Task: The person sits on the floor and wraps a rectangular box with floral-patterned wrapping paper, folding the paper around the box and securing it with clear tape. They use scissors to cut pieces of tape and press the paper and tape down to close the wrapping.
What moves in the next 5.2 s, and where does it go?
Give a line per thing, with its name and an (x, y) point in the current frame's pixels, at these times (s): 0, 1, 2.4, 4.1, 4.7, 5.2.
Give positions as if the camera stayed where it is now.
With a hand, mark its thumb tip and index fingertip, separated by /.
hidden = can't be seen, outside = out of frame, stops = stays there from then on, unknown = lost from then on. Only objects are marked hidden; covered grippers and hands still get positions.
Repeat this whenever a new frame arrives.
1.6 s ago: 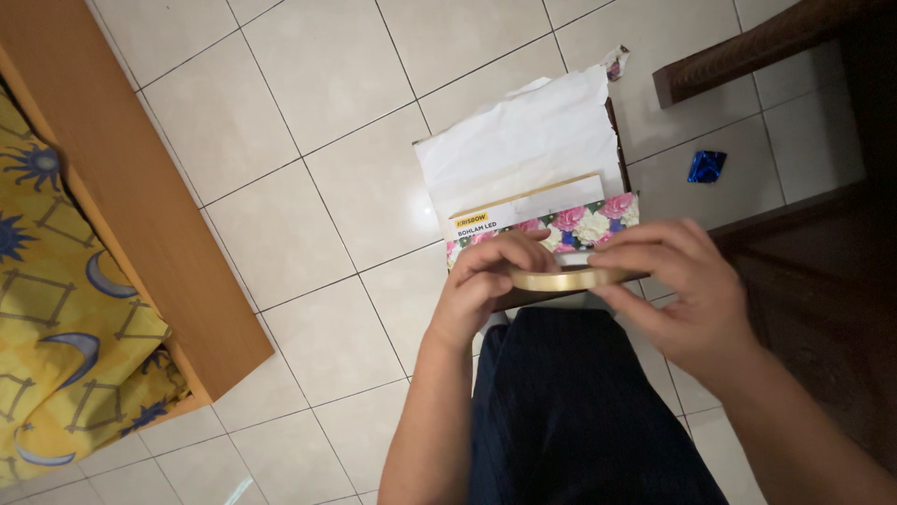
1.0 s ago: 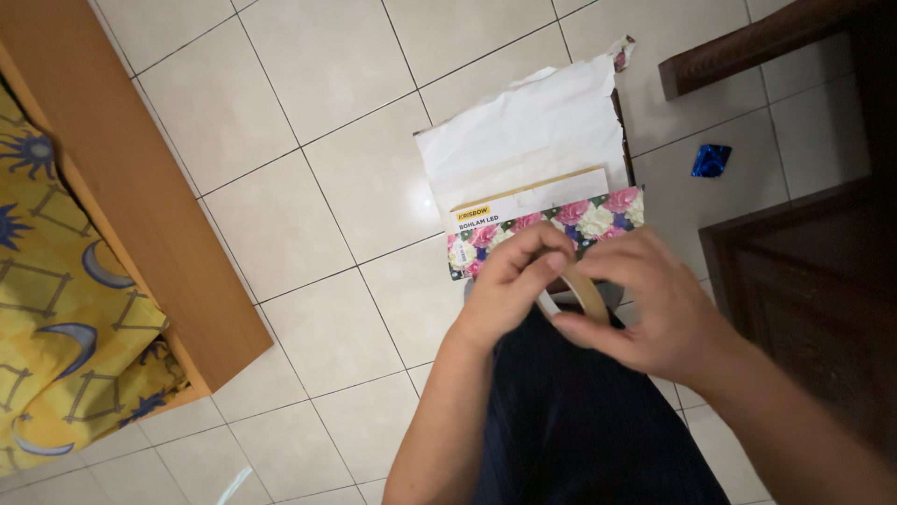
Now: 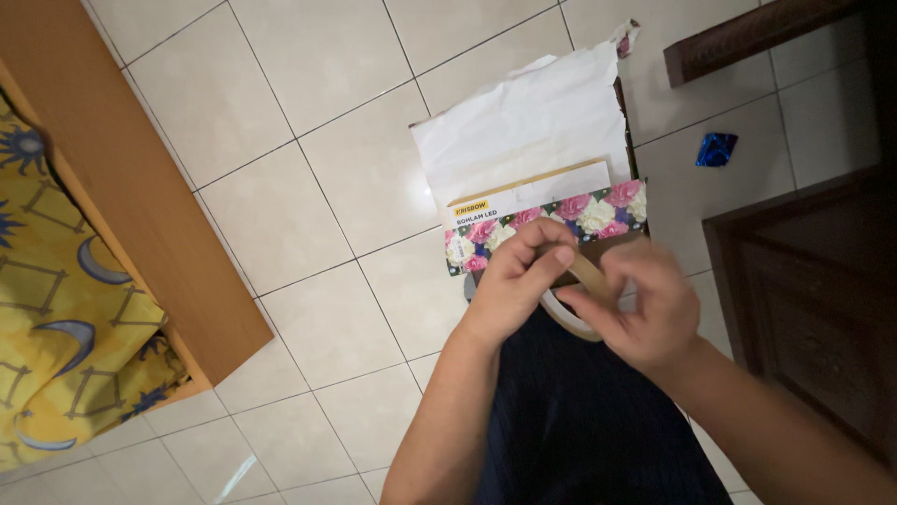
roll of clear tape: (577, 296) (577, 287) (592, 307) (684, 319) (803, 318) outside
red and black scissors: hidden hidden hidden hidden (843, 302) outside
piece of clear tape: hidden hidden hidden hidden (876, 215) outside
left hand: (568, 253)/(572, 246) (568, 247)/(573, 245) (635, 306)/(616, 255) (705, 305)/(729, 200) (842, 313)/(881, 200) outside
right hand: (566, 291)/(603, 253) (609, 294)/(611, 261) (680, 275)/(686, 274) (890, 258)/outside (855, 339)/(824, 286) outside

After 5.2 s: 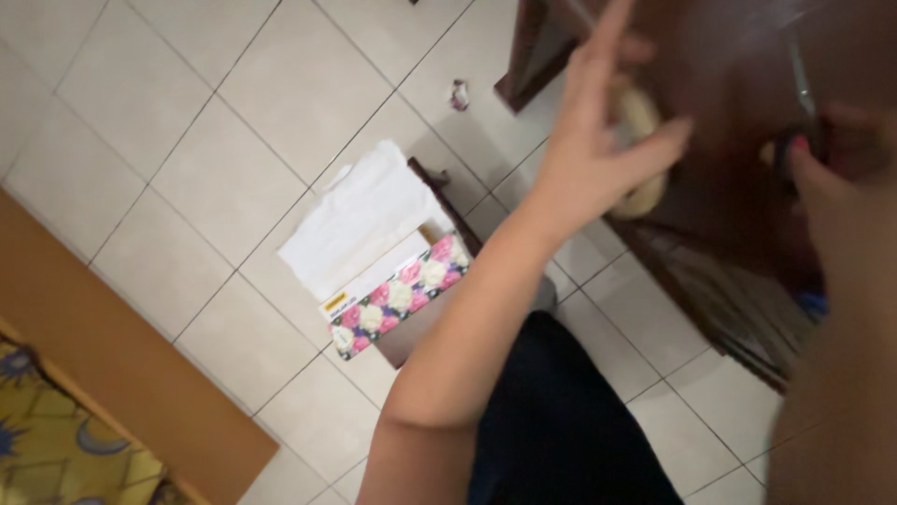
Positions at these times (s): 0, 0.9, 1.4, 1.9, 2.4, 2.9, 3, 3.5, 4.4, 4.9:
floral wrapping paper: (373, 248) (373, 248) (375, 246) (403, 240) (408, 241) (408, 243) (405, 243) (389, 250) (411, 258) (411, 260)
piece of clear tape: (586, 14) (572, 187) (399, 301) (393, 291) (394, 292) hidden hidden hidden hidden hidden
left hand: (682, 139)/(631, 20) (547, 233)/(551, 203) (382, 317)/(381, 307) (387, 297)/(387, 306) (389, 295)/(389, 306) (371, 306)/(362, 314) (364, 308)/(356, 313) (419, 320)/(400, 294) (426, 302)/(428, 307) (359, 341)/(354, 341)
right hand: (780, 139)/(801, 116) (594, 197)/(600, 174) (417, 291)/(420, 289) (399, 287)/(403, 283) (396, 288)/(399, 285) (397, 284)/(408, 277) (395, 282)/(405, 272) unknown

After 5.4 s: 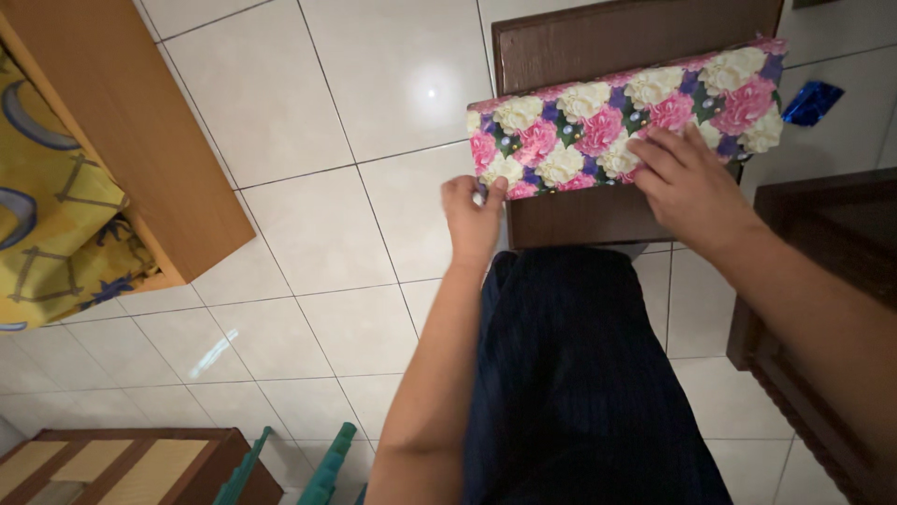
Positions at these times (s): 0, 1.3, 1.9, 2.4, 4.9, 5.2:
floral wrapping paper: (624, 121) (610, 127) (615, 123) (610, 124) (630, 168) (618, 168)
left hand: (505, 178)/(478, 185) (567, 197)/(594, 145) (552, 159)/(523, 110) (566, 181)/(548, 119) (657, 182)/(678, 123) (634, 186)/(656, 137)
right hand: (650, 188)/(644, 177) (605, 146)/(613, 89) (630, 116)/(660, 50) (625, 136)/(640, 85) unknown

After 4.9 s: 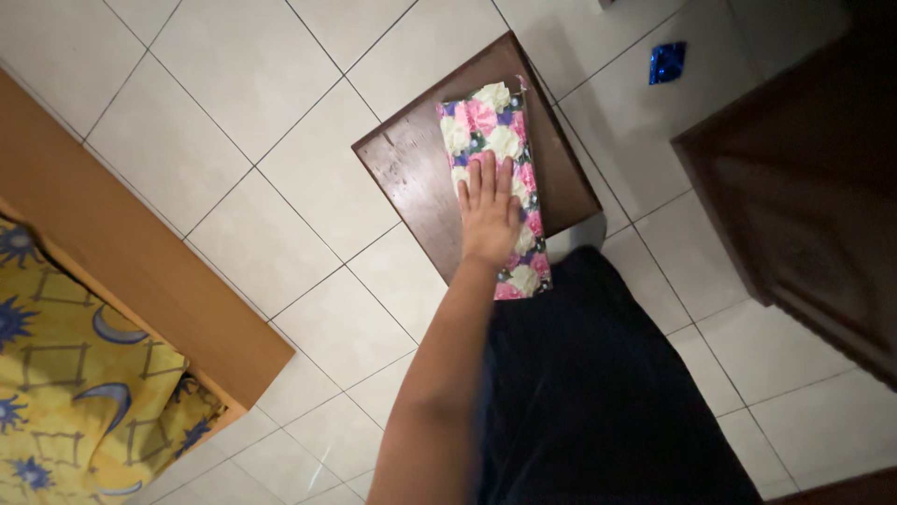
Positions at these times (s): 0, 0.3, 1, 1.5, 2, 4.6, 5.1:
red and black scissors: hidden (567, 247) (550, 233) (542, 228) (542, 216) hidden hidden
floral wrapping paper: (495, 189) (494, 191) (498, 190) (496, 191) (496, 189) (440, 171) (430, 234)
left hand: (521, 189)/(509, 144) (513, 198)/(508, 157) (518, 203)/(518, 168) (519, 205)/(518, 169) (525, 209)/(521, 171) (465, 202)/(464, 160) (467, 216)/(503, 163)

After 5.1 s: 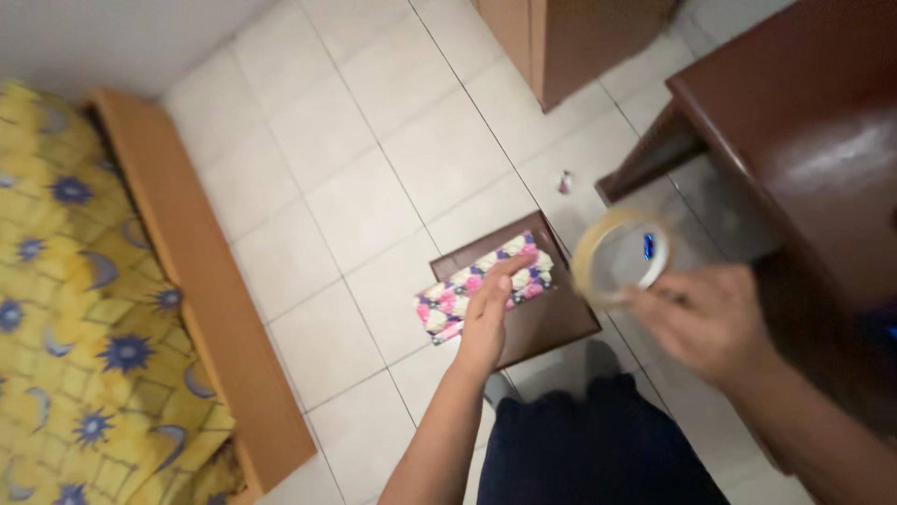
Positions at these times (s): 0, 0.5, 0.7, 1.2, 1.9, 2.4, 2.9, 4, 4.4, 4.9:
roll of clear tape: (621, 258) (524, 292) (504, 297) (471, 354) (479, 413) (464, 445) (471, 486) (566, 451) (600, 399) (663, 409)
left hand: (509, 281)/(529, 264) (425, 347)/(512, 315) (433, 400)/(504, 337) (371, 450)/(429, 453) (386, 473)/(421, 447) (402, 487)/(419, 476) (431, 484)/(458, 476) outside/(543, 382) (654, 468)/(598, 358) (708, 413)/(729, 318)
right hand: (638, 310)/(629, 295) (553, 365)/(550, 338) (532, 374)/(526, 341) (547, 409)/(560, 316) (537, 482)/(501, 457) outside/(480, 494) outside (578, 480)/(582, 465) (635, 404)/(637, 389) (756, 294)/(779, 287)

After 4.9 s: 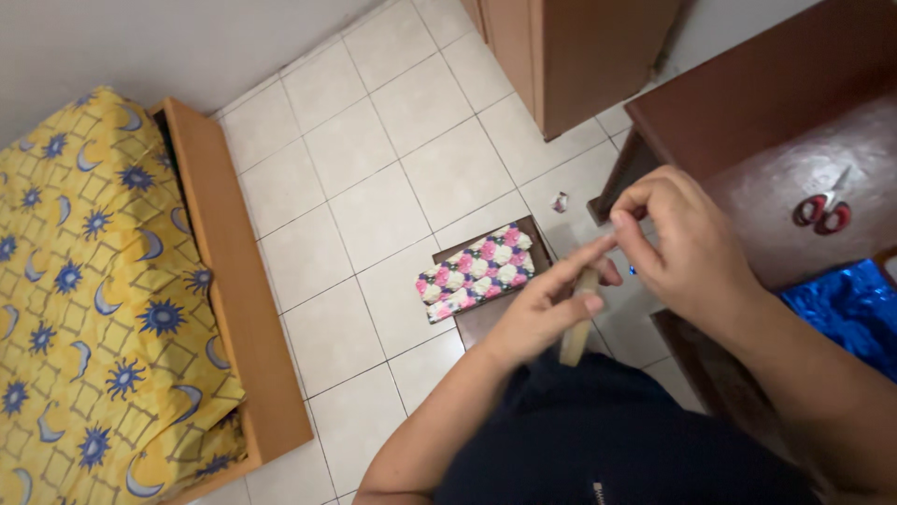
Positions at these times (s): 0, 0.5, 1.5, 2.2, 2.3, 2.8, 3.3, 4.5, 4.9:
roll of clear tape: (577, 320) (614, 305) (613, 286) (703, 192) (714, 192) (734, 190) hidden hidden hidden
red and black scissors: (826, 205) (827, 201) (687, 255) (848, 198) (848, 196) (855, 190) hidden hidden hidden
floral wrapping paper: (475, 274) (475, 274) (475, 274) (475, 274) (475, 274) (475, 274) (475, 274) (491, 299) (493, 303)
piece of clear tape: hidden hidden (629, 214) (815, 195) (817, 199) (718, 207) (552, 281) (542, 276) (512, 285)
left hand: (596, 305)/(614, 244) (629, 293)/(634, 231) (631, 275)/(640, 202) (744, 236)/(817, 188) (747, 237)/(824, 196) (686, 250)/(708, 204) (542, 317)/(545, 282) (502, 321)/(506, 296) (503, 324)/(505, 299)
right hand: (616, 214)/(626, 207) (798, 199)/(845, 196) (689, 285)/(655, 260) (826, 205)/(861, 199) (824, 215)/(860, 209) (729, 210)/(721, 204) (563, 282)/(562, 278) (549, 277)/(549, 272) (520, 286)/(519, 284)

